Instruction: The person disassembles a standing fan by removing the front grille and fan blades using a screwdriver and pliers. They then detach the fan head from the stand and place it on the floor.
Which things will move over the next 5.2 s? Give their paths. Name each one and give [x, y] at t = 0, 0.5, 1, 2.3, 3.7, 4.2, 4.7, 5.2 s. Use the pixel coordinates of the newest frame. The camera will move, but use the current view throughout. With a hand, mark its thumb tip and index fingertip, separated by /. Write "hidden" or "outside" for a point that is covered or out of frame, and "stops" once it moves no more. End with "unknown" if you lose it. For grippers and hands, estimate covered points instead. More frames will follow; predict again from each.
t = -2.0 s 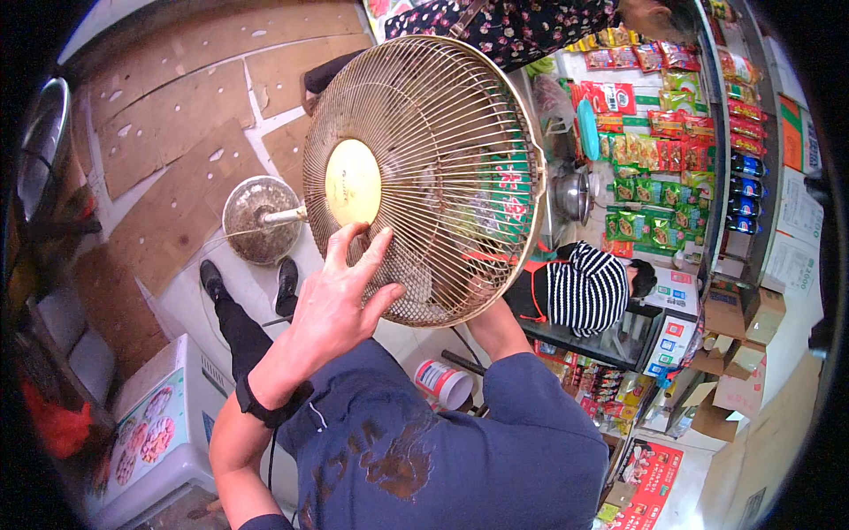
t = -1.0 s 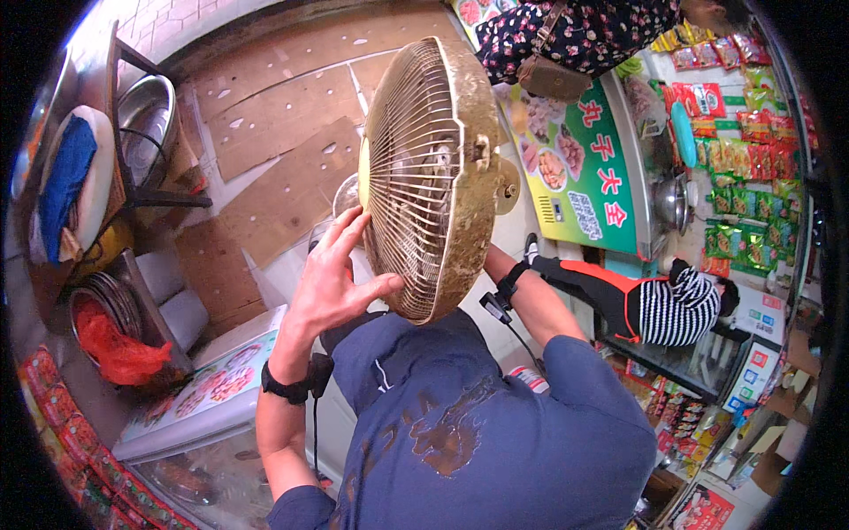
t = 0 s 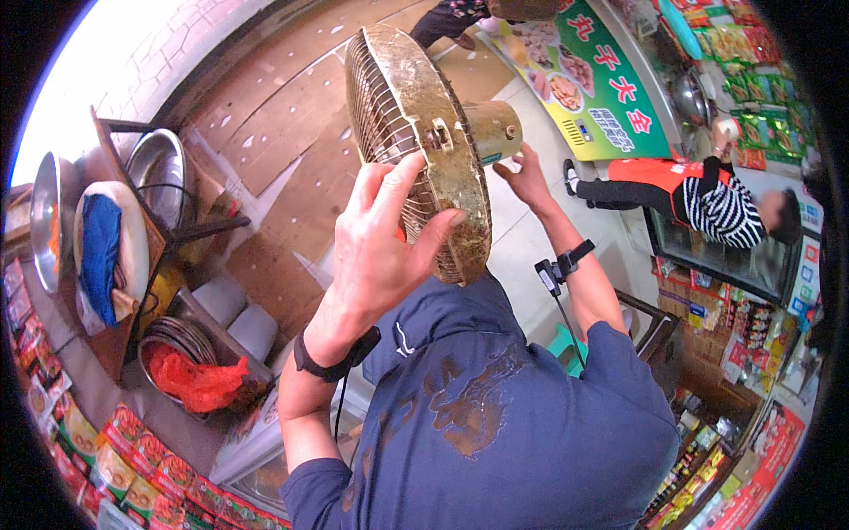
dirty beige standing fan: [444, 152] [435, 154] [429, 144] [444, 149] [473, 161] [466, 93] [526, 206] [464, 148]
round wire front grille: [381, 139] [381, 143] [381, 144] [408, 153] [441, 126] [404, 80] [505, 237] [431, 167]
orange-handled screwdriver: hidden hidden hidden [317, 167] [373, 160] [380, 160] [374, 151] [369, 144]
left hand: [449, 216]/[418, 158] [457, 214]/[439, 152] [466, 213]/[456, 153] [221, 186]/[232, 162] [367, 168]/[349, 156] [392, 180]/[359, 171] [405, 128]/[341, 130] [355, 150]/[322, 142]
right hand: [492, 166]/[508, 136] [506, 164]/[511, 123] [464, 214]/[490, 120] [517, 178]/[528, 107] [565, 160]/[565, 89] [561, 162]/[558, 93] [536, 164]/[537, 95] [527, 175]/[533, 96]

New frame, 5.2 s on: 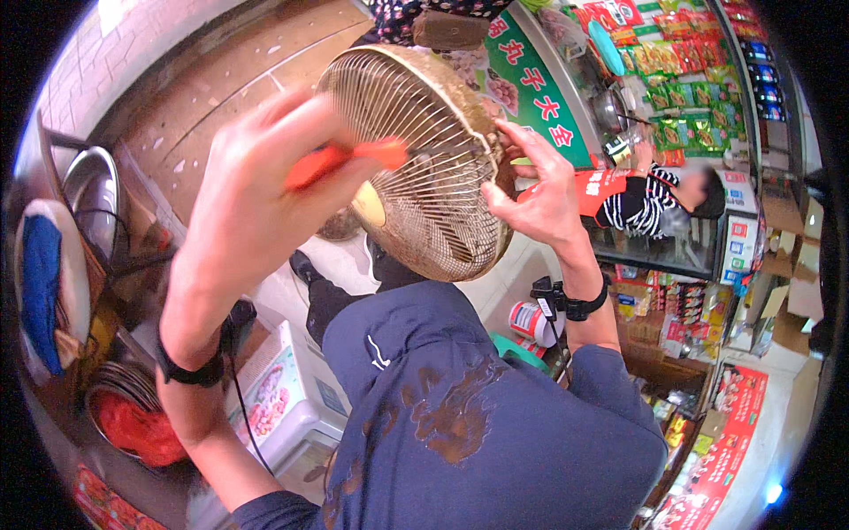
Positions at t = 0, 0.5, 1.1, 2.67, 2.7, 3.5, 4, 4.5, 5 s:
dirty beige standing fan: [431, 166] [426, 148] [432, 146] [429, 144] [429, 144] [420, 153] [425, 160] [425, 162] [423, 170]
round wire front grille: [401, 183] [383, 165] [394, 166] [389, 159] [389, 159] [382, 165] [386, 165] [388, 171] [384, 187]
orange-handled screwdriver: [382, 155] [347, 201] [342, 202] [304, 224] [299, 224] [345, 252] [337, 245] [332, 257] [281, 237]
left hand: [365, 161]/[337, 150] [329, 217]/[328, 198] [325, 215]/[324, 197] [286, 238]/[280, 214] [280, 241]/[275, 219] [315, 299]/[318, 238] [330, 287]/[312, 254] [329, 287]/[313, 266] [271, 269]/[260, 259]
right hand: [488, 188]/[496, 120] [453, 196]/[467, 118] [449, 197]/[465, 135] [437, 201]/[469, 162] [435, 201]/[468, 162] [411, 224]/[439, 155] [416, 217]/[440, 147] [421, 222]/[441, 148] [427, 230]/[443, 140]

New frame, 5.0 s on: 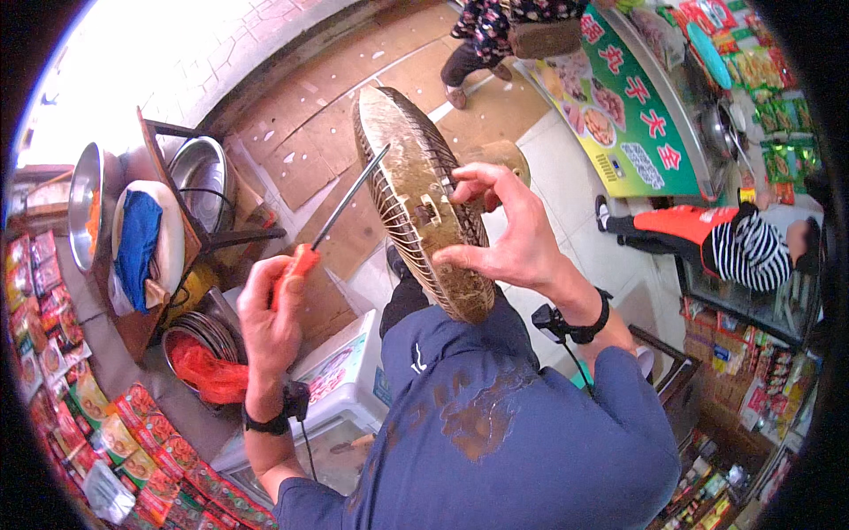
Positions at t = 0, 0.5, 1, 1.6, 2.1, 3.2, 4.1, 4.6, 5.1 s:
dirty beige standing fan: [435, 199] [436, 203] [493, 190] [535, 175] [554, 170] [532, 193] [532, 190] [543, 210] [533, 195]
round wire front grille: [393, 215] [397, 215] [455, 200] [507, 184] [528, 178] [501, 185] [499, 187] [503, 223] [496, 217]
orange-handled screwdriver: [313, 248] [320, 211] [351, 193] [387, 185] [411, 170] [377, 469] stops
red and black screwdriver: hidden hidden hidden hidden hidden [391, 484] [400, 472] [390, 369] [379, 237]
left hand: [298, 272]/[295, 263] [346, 221]/[344, 210] [372, 200]/[372, 197] [400, 200]/[399, 193] [417, 184]/[419, 175] [374, 454]/[377, 452] [412, 461]/[406, 465] [396, 381]/[375, 365] [399, 244]/[392, 215]
right hand: [438, 259]/[457, 168] [457, 254]/[473, 169] [570, 220]/[581, 149] [632, 200]/[644, 149] [653, 192]/[663, 145] [608, 123]/[604, 75] [601, 120]/[593, 70] [619, 194]/[616, 116] [630, 237]/[635, 150]

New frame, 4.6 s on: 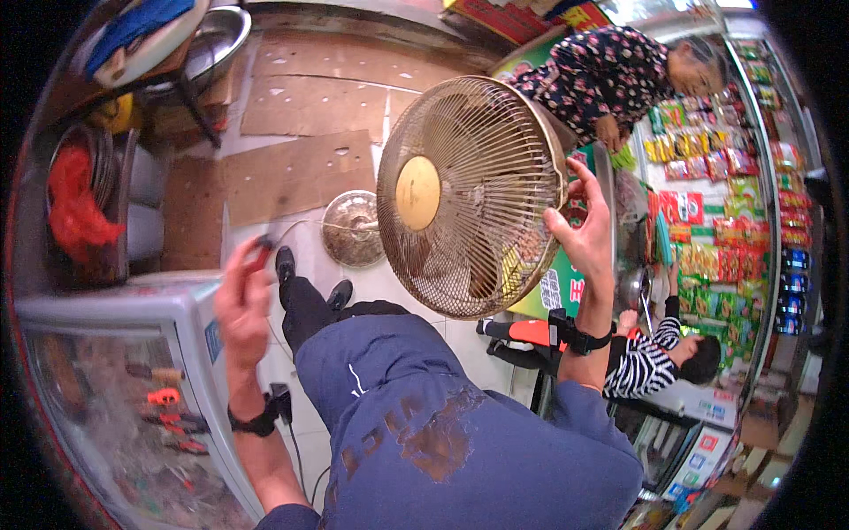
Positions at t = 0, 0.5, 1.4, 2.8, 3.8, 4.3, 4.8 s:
dirty beige standing fan: [478, 201] [475, 189] [460, 177] [445, 168] [452, 161] [450, 160] [432, 157]
round wire front grille: [440, 195] [435, 192] [420, 182] [410, 175] [412, 168] [409, 170] [388, 168]
red and black screwdriver: [265, 246] [377, 98] [377, 85] [376, 2] [355, 40] [352, 24] [443, 2]
left hand: [254, 278]/[247, 247] [368, 134]/[378, 115] [368, 141]/[382, 108] [380, 21]/[387, 29] [340, 83]/[359, 73] [340, 62]/[352, 60] [380, 24]/[378, 28]
right hand: [547, 212]/[569, 161] [546, 241]/[573, 185] [501, 130]/[522, 112] [496, 113]/[505, 110] [487, 127]/[497, 113] [480, 128]/[493, 115] [443, 152]/[456, 122]

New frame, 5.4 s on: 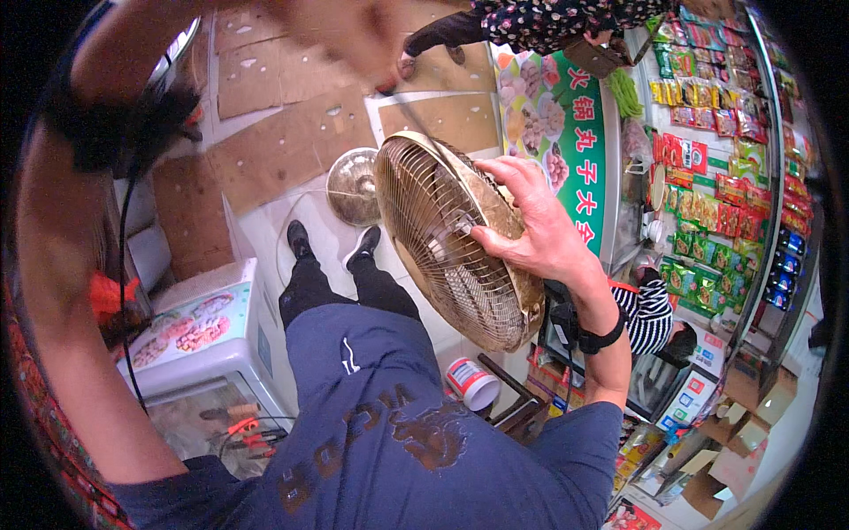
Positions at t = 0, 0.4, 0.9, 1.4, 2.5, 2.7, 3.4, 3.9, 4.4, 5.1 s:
dirty beige standing fan: [471, 238] [469, 236] [475, 236] [478, 236] [463, 217] [443, 205] [462, 232] stops
round wire front grille: [431, 249] [433, 250] [433, 256] [439, 258] [436, 273] [425, 273] [390, 279] [357, 293] [316, 329] [310, 316]
red and black screwdriver: [394, 87] [304, 158] [359, 274] [388, 270] [491, 196] [399, 139] [315, 220] [246, 237] [206, 295] [210, 318]
left hand: [344, 84]/[337, 81] [282, 167]/[290, 151] [344, 289]/[353, 262] [374, 283]/[389, 258] [501, 184]/[475, 147] [377, 127]/[348, 98] [362, 249]/[332, 249] [281, 256]/[264, 262] [242, 306]/[227, 308] [241, 308]/[231, 320]
right hand: [479, 228]/[481, 168] [480, 223]/[483, 165] [505, 257]/[523, 193] [514, 249]/[530, 192] [473, 275]/[487, 262] [457, 288]/[470, 283] [370, 346]/[381, 319] [328, 391]/[322, 360] [322, 400]/[305, 389] [340, 366]/[323, 361]

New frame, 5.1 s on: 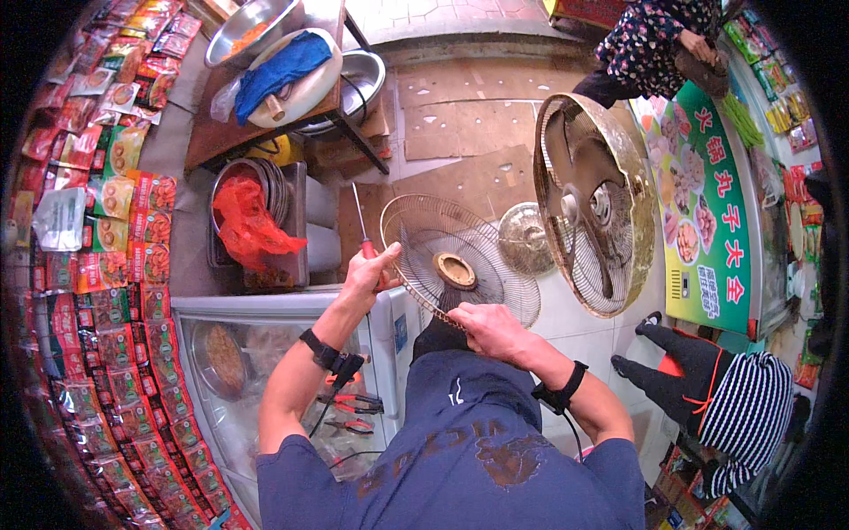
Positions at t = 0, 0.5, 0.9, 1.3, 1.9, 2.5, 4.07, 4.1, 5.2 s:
round wire front grille: [455, 269] [466, 260] [448, 214] [422, 188] [398, 184] [412, 201] [432, 222] stops
red and black screwdriver: [366, 244] [389, 246] [395, 225] [375, 218] [363, 230] [387, 234] [482, 299] [484, 298] [512, 253]
left hand: [396, 243]/[383, 257] [405, 243]/[403, 254] [409, 219]/[411, 239] [385, 205]/[400, 219] [385, 227]/[382, 231] [399, 227]/[395, 231] [502, 306]/[497, 301] [504, 305]/[498, 300] [524, 261]/[516, 265]
right hand: [468, 331]/[453, 317] [482, 305]/[469, 285] [473, 263]/[460, 244] [448, 232]/[431, 222] [445, 240]/[427, 217] [509, 311]/[512, 293] [558, 352]/[557, 327] [559, 352]/[559, 327] [553, 309]/[558, 289]

